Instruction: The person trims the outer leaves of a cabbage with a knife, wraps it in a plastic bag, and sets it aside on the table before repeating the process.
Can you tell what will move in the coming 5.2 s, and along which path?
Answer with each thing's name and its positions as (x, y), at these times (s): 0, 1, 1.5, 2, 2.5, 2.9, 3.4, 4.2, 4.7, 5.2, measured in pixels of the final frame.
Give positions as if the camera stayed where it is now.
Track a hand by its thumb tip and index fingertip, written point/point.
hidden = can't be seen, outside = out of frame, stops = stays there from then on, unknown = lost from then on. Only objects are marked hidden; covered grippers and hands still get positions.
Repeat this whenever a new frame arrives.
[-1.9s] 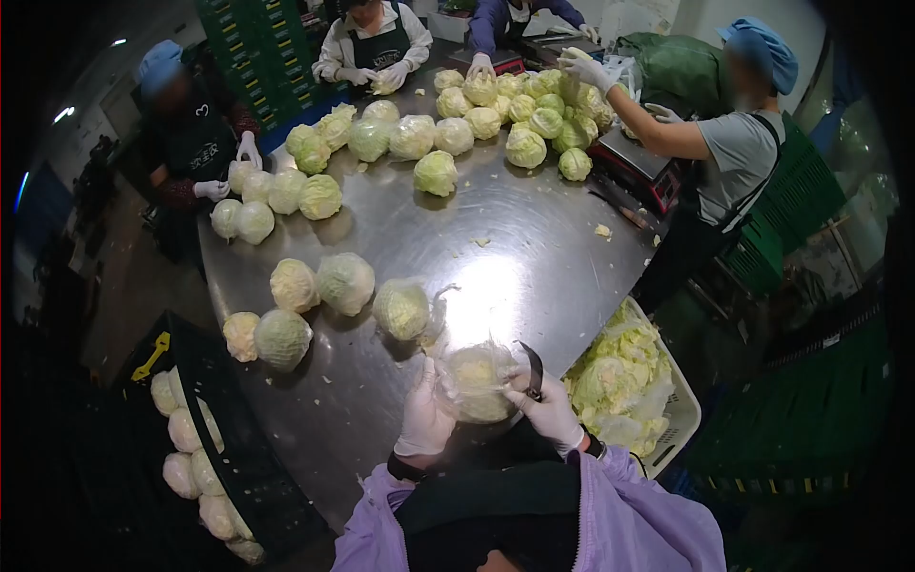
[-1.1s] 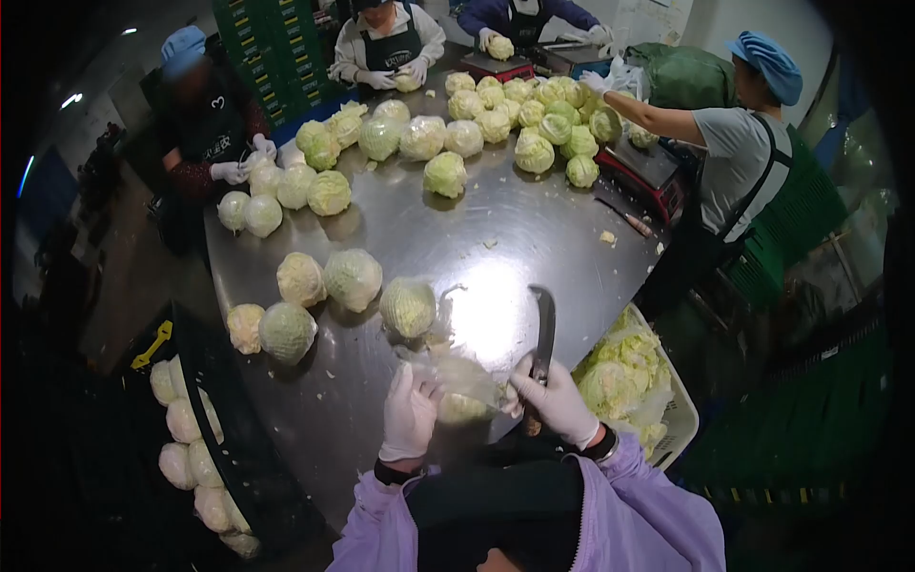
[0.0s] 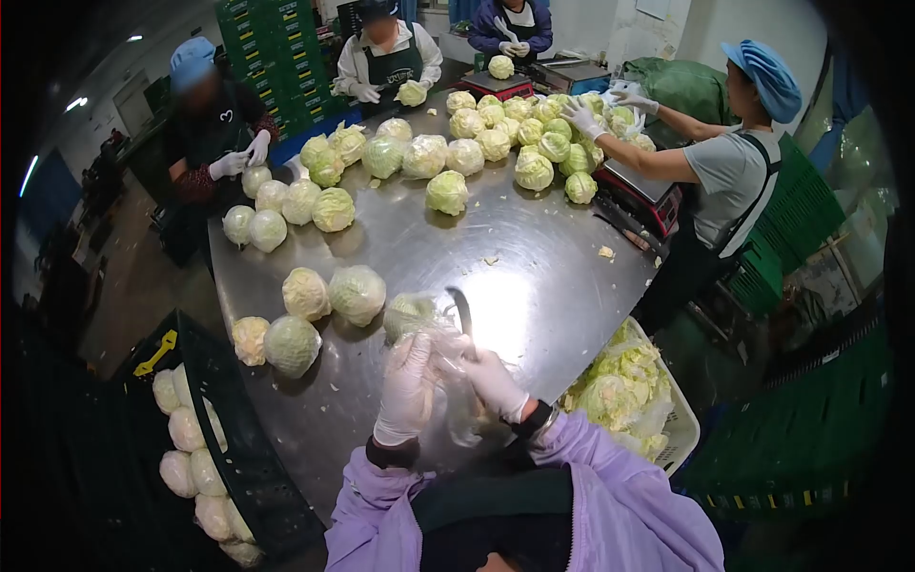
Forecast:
curved knife: (465, 326) hidden hidden (520, 357) (543, 377) (559, 392) (529, 388) (603, 343) (558, 361) (507, 379)
pale cabbage: hidden (534, 361) (519, 347) (511, 391) (515, 402) (500, 408) (495, 421) (475, 438) (476, 423) (446, 398)
clear plastic bag: (455, 386) (671, 248) (646, 437) (662, 416) (662, 416) (662, 416) (662, 416) hidden hidden hidden
left hand: (413, 333)/(438, 328) (540, 391)/(530, 353) (521, 377)/(520, 322) (513, 430)/(516, 399) (514, 395)/(503, 373) (466, 391)/(470, 385) (453, 383)/(457, 394) (471, 396)/(504, 396) (476, 399)/(490, 390) (403, 394)/(440, 381)
right hand: (446, 361)/(441, 351) (748, 262)/(733, 258) (644, 465)/(654, 454) (518, 389)/(519, 364) (543, 399)/(543, 387) (545, 402)/(543, 401) (525, 402)/(532, 403) (581, 352)/(573, 361) (649, 445)/(673, 435) (500, 391)/(491, 376)

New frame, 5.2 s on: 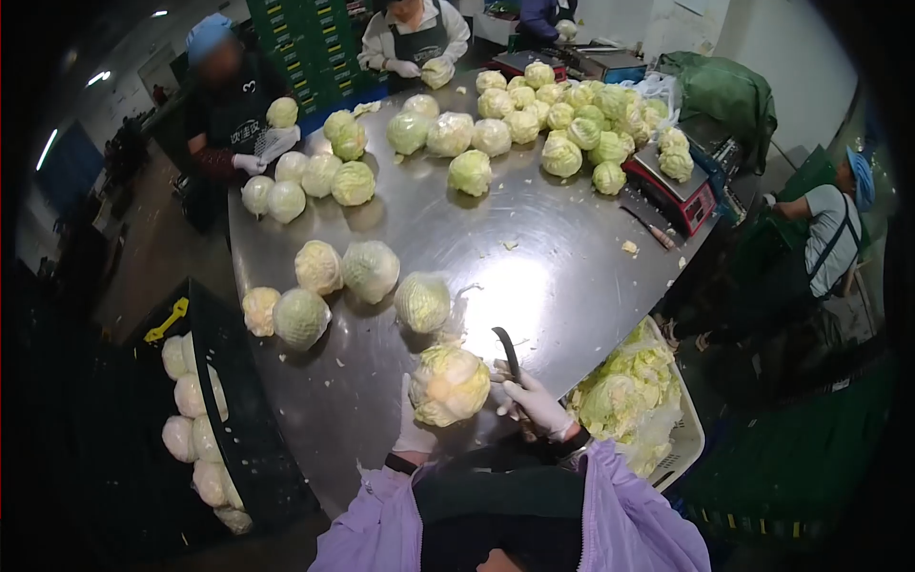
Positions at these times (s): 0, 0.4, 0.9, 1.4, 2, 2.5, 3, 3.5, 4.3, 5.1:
curved knife: (513, 372) (498, 387) (529, 382) (520, 377) (513, 381) (512, 372) (514, 377) (516, 375) (520, 382) (500, 368)
pale cabbage: (449, 385) (461, 396) (488, 400) (490, 398) (485, 401) (490, 402) (492, 405) (492, 403) (490, 401) (457, 392)
left hand: (405, 377)/(445, 366) (439, 410)/(423, 398) (496, 423)/(474, 376) unknown
right hand: (504, 383)/(498, 367) (486, 401)/(479, 399) (514, 405)/(517, 383) (505, 407)/(513, 378) (501, 401)/(510, 374) (505, 393)/(503, 377) (506, 399)/(504, 383) (505, 395)/(508, 375) (505, 401)/(508, 379) (492, 385)/(488, 374)

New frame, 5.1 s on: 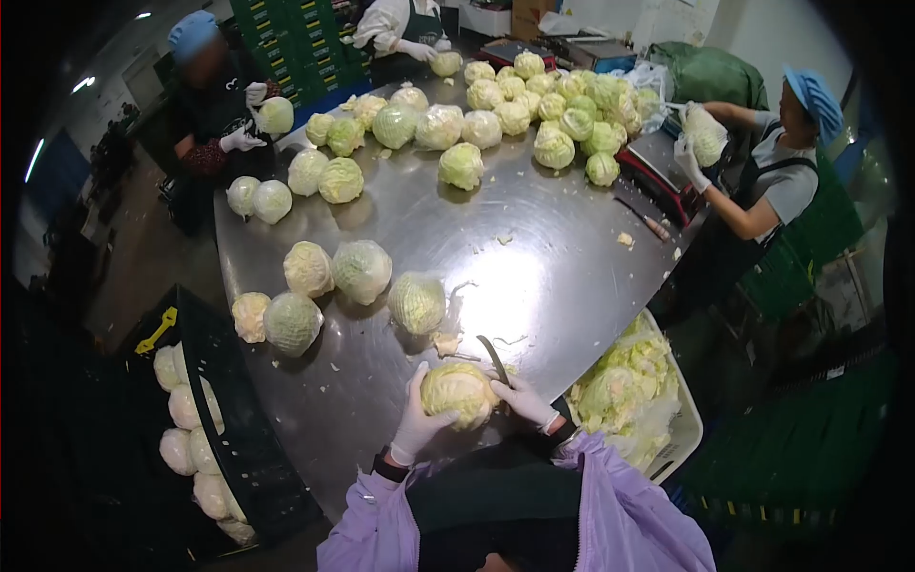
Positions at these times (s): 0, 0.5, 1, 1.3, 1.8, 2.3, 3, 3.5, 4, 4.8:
curved knife: (499, 368) (519, 396) (511, 411) (516, 410) (507, 377) (478, 387) (501, 360) (510, 344) (502, 350) (519, 345)
pale cabbage: (457, 395) (466, 389) (492, 411) (495, 411) (479, 402) (448, 411) (458, 391) (484, 368) (484, 360) (454, 368)
left hand: (459, 415)/(431, 371) (472, 414)/(431, 367) (501, 435)/(464, 388) (505, 437)/(467, 387) (485, 427)/(451, 376) (456, 448)/(411, 391) (463, 419)/(428, 365) (492, 387)/(460, 340) (502, 373)/(456, 335) (434, 380)/(422, 352)
right hand: (492, 386)/(487, 374) (522, 419)/(519, 403) (532, 437)/(533, 429) (533, 436)/(536, 432) (509, 407)/(500, 401) (486, 403)/(477, 400) (493, 382)/(484, 371) (518, 360)/(514, 344) (511, 365)/(516, 349) (511, 361)/(524, 350)

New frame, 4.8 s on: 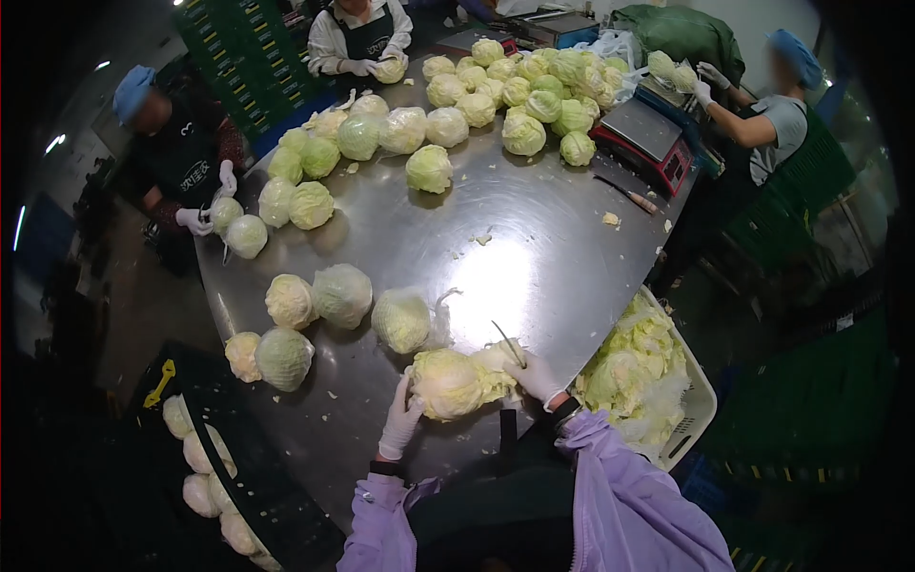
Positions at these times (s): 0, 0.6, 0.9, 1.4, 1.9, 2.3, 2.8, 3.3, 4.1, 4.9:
curved knife: (512, 349) (496, 350) (471, 352) (498, 322) (481, 339) (466, 354) (495, 336) (508, 352) (516, 335) (448, 384)
pale cabbage: (446, 383) (466, 377) (466, 366) (471, 366) (465, 377) (468, 377) (463, 389) (485, 402) (444, 417) (464, 427)
loose cabbage leaves: (495, 372) (464, 425) (464, 425) (464, 425) (510, 379) (513, 391) (517, 403) (517, 403) (498, 392) (503, 370)
left hand: (426, 399)/(412, 371) (475, 384)/(431, 354) (482, 374)/(439, 341) (476, 374)/(436, 340) (486, 402)/(437, 357) (489, 400)/(447, 355) (472, 421)/(443, 360) (491, 432)/(482, 379) (437, 422)/(428, 390) (477, 441)/(443, 385)
right hand: (505, 366)/(518, 352) (500, 370)/(498, 353) (488, 366)/(490, 343) (498, 333)/(503, 331) (515, 368)/(524, 338) (483, 368)/(486, 345) (484, 360)/(491, 327) (495, 365)/(504, 363) (499, 365)/(509, 349) (463, 398)/(471, 385)

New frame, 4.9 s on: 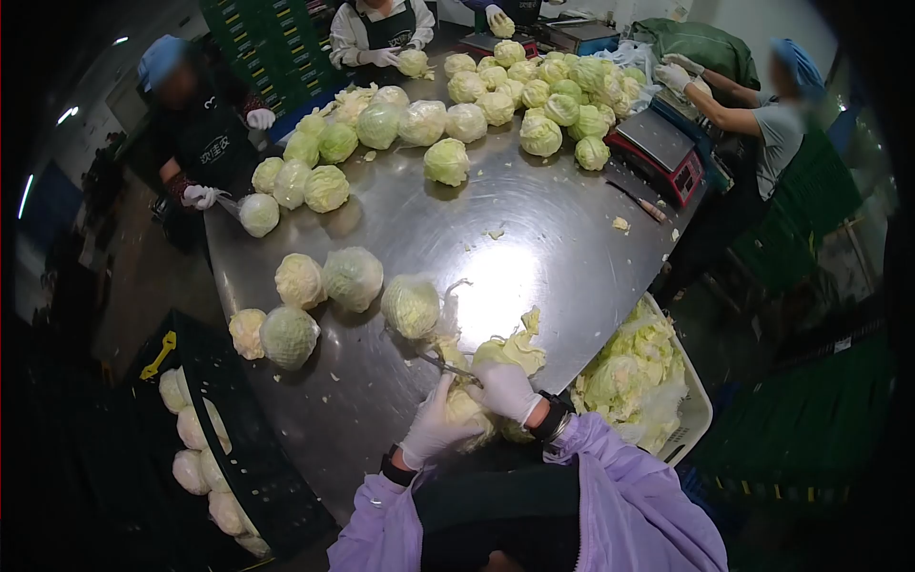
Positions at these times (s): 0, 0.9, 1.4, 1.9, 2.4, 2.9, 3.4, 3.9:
curved knife: (455, 370) (474, 363) (487, 357) (540, 344) (595, 329) (509, 339) (519, 362) (517, 370)
pale cabbage: (467, 415) (414, 397) (441, 397) (454, 383) (444, 376) (455, 374) (460, 381) hidden
loose cabbage leaves: (510, 360) (534, 370) (647, 353) (647, 353) hidden hidden hidden hidden
left hand: (481, 429)/(450, 371) (387, 399)/(398, 375) (425, 390)/(460, 377) (407, 375)/(444, 358) (433, 388)/(440, 353) (413, 375)/(444, 348) (414, 373)/(444, 353) unknown
right hand: (469, 385)/(477, 373) (515, 384)/(511, 374) (490, 393)/(487, 365) (527, 382)/(534, 350) (566, 343)/(563, 350) (499, 384)/(502, 362) (500, 392)/(505, 386) (502, 401)/(506, 397)

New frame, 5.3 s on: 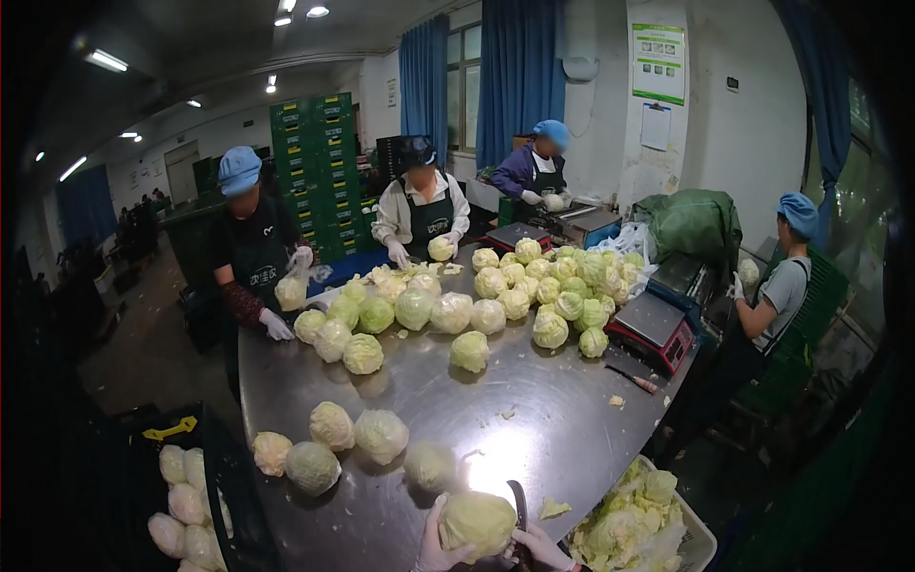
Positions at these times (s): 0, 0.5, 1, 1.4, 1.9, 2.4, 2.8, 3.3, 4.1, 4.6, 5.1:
curved knife: (520, 515) (519, 524) (515, 522) (509, 522) (516, 512) (534, 503) (626, 492) (563, 493) (564, 424) (520, 384) (481, 348)
pale cabbage: (476, 525) (472, 531) (473, 533) (467, 531) (460, 522) (480, 518) (524, 505) (523, 486) (538, 383) (500, 340) (500, 340)
plastic-wrapped cabbage: (429, 466) (429, 466) (429, 466) (429, 466) (429, 466) (429, 466) (429, 466) (429, 466) (429, 466) (427, 461) (404, 481)
light green cabbage: (469, 352) (469, 352) (469, 352) (469, 352) (469, 352) (469, 352) (469, 352) (469, 352) (469, 352) (467, 349) (462, 371)
left hand: (476, 547)/(442, 499) (465, 548)/(434, 505) (463, 546)/(433, 511) (448, 540)/(426, 508) (433, 531)/(436, 510) (445, 518)/(463, 504) (500, 500)/(520, 489) (482, 485)/(498, 474) (426, 515)/(418, 503) (457, 485)/(436, 458) (401, 497)/(375, 475)
right hand: (510, 531)/(506, 538) (509, 542)/(503, 551) (509, 538)/(499, 545) (502, 540)/(494, 550) (498, 531)/(501, 526) (519, 519)/(517, 521) (605, 501)/(597, 511) (554, 500)/(545, 488) (564, 407)/(549, 412) (465, 367)/(480, 334) (466, 362)/(472, 355)

